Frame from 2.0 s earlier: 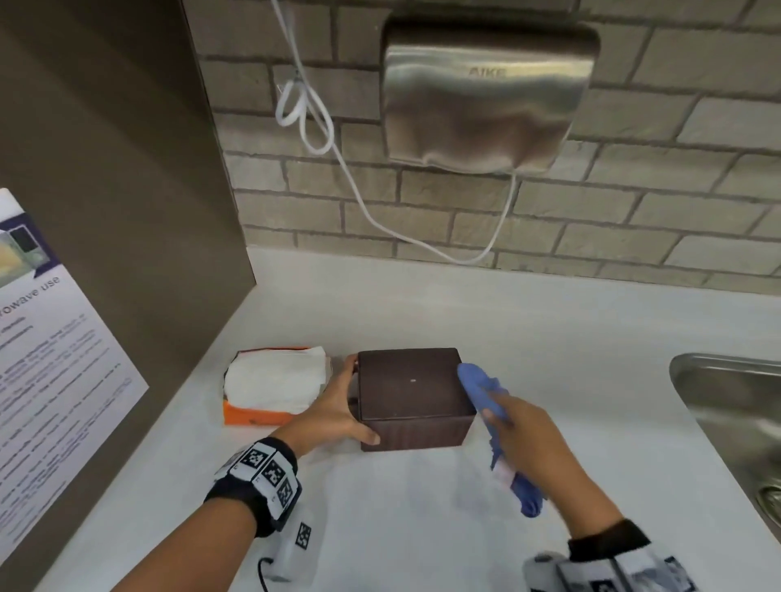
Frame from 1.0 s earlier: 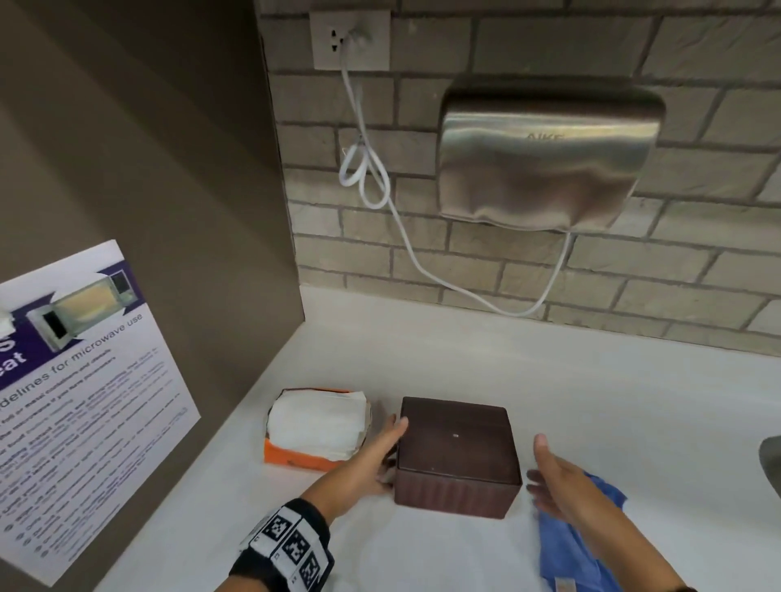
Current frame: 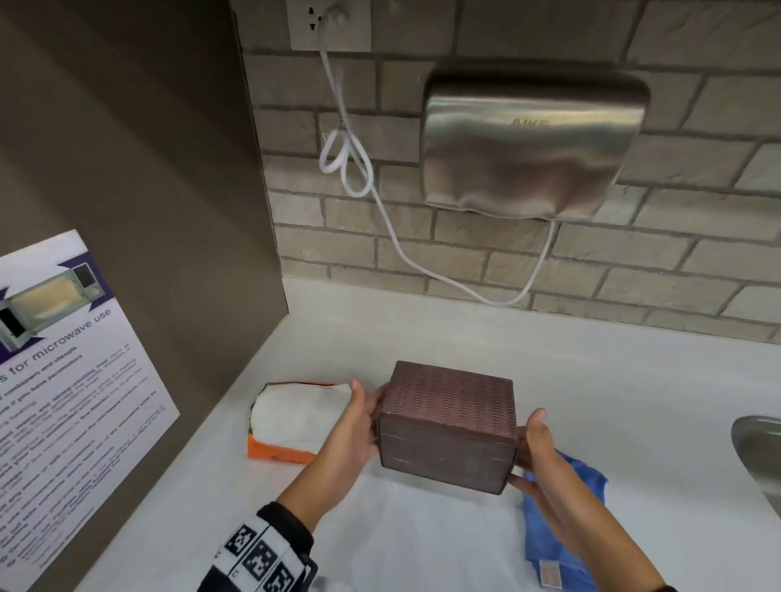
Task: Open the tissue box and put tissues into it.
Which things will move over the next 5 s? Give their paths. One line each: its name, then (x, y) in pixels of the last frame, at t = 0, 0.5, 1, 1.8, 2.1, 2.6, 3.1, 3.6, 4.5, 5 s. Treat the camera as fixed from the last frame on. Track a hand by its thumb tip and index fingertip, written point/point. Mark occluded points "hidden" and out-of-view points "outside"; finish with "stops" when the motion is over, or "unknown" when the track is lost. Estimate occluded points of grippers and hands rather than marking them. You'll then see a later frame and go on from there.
brown woven tissue box: (447, 425) (432, 430) (438, 454) (423, 451) (428, 447) (429, 449) (430, 453) (430, 432) (430, 445) (430, 445)
flat brown tissue box lid: (443, 458) (430, 469) (432, 475) (426, 428) (430, 424) (432, 428) (425, 402) (467, 555) outside outside
left hand: (354, 380)/(395, 382) (349, 395)/(387, 402) (397, 417)/(410, 404) (404, 495)/(368, 388) (400, 491)/(369, 377) (398, 493)/(392, 394) (396, 490)/(387, 400) (396, 487)/(376, 388) (279, 407)/(261, 398) (282, 399)/(249, 400)
right hand: (536, 409)/(490, 424) (501, 429)/(491, 415) (505, 407)/(475, 449) (444, 485)/(465, 408) (483, 509)/(482, 454) (479, 508)/(485, 470) (481, 446)/(460, 414) (527, 508)/(491, 524) (323, 431)/(330, 411) (317, 406)/(340, 398)

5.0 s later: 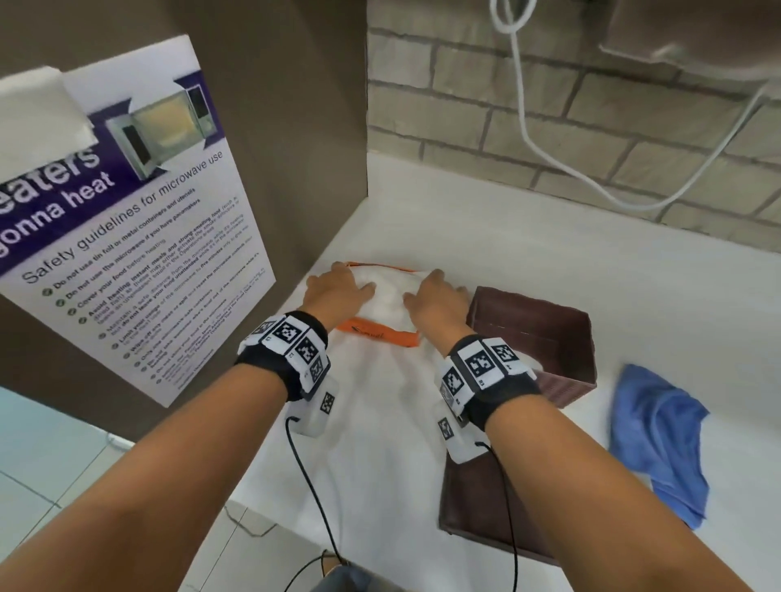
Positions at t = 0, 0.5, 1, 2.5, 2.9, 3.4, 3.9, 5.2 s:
stack of white tissues: (387, 297) (382, 293) (380, 266) (532, 342) (522, 340) (531, 342) stops
stack of white tissues: hidden hidden hidden (386, 305) (386, 305) (383, 298) (381, 303) (376, 252)
left hand: (372, 280)/(337, 276) (381, 284)/(357, 284) (360, 244)/(365, 242) (499, 332)/(496, 292) (495, 311)/(504, 305) (362, 305)/(350, 302) (374, 307)/(349, 296) (367, 247)/(365, 218)
right hand: (408, 292)/(429, 288) (414, 298)/(432, 282) (453, 241)/(466, 242) (572, 347)/(573, 314) (549, 334)/(550, 329) (395, 317)/(399, 321) (404, 316)/(416, 298) (462, 220)/(411, 242)

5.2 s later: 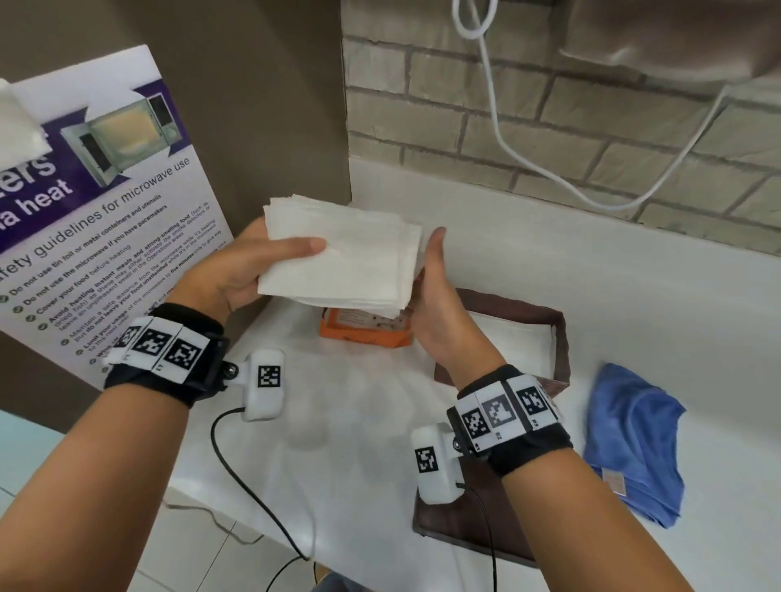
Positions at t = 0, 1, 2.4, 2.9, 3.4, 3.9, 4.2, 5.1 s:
flat brown tissue box lid: (476, 513) (476, 513) (476, 513) (485, 496) (524, 399) (501, 317) (502, 324) (512, 364)
stack of white tissues: (342, 255) (513, 324) (517, 340) (522, 344) (522, 344) hidden hidden hidden
left hand: (333, 250)/(334, 222) (484, 306)/(457, 267) (482, 343)/(477, 337) (471, 485)/(477, 452) (456, 392)/(466, 375) (465, 284)/(448, 308) (461, 289)/(441, 311) (491, 358)/(461, 284)
right hand: (427, 222)/(383, 245) (554, 310)/(575, 312) (562, 362)/(537, 334) outside (601, 376)/(589, 371) (559, 308)/(567, 292) (559, 317)/(558, 298) (619, 322)/(551, 327)

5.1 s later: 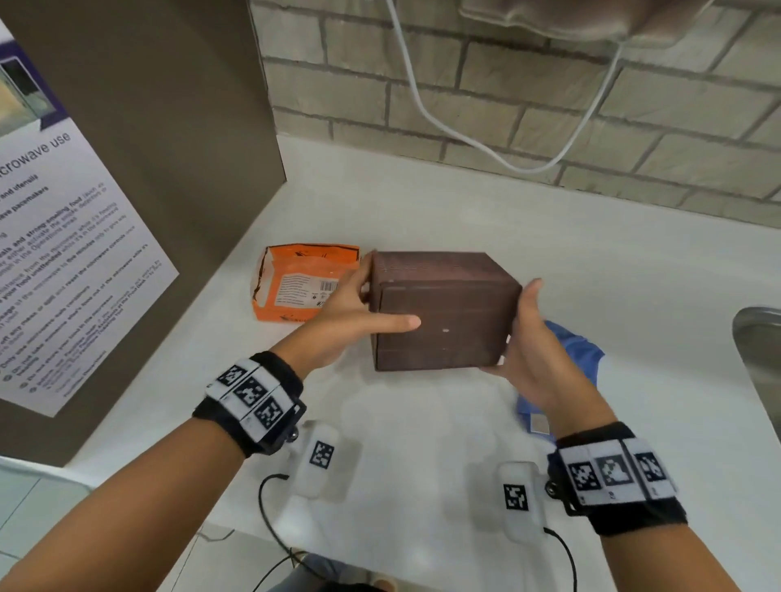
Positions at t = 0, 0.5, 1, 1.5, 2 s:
brown woven tissue box: (444, 305) (451, 329) (434, 323) stops
stack of white tissues: hidden (452, 292) (437, 298) (422, 296) (421, 298)
left hand: (417, 321)/(390, 254) (410, 405)/(390, 274) (394, 333)/(394, 289) (400, 312)/(393, 279) (401, 313)/(392, 279)
right hand: (533, 276)/(477, 288) (495, 305)/(481, 291) (474, 309)/(483, 287) (434, 304)/(430, 294) (418, 306)/(429, 310)

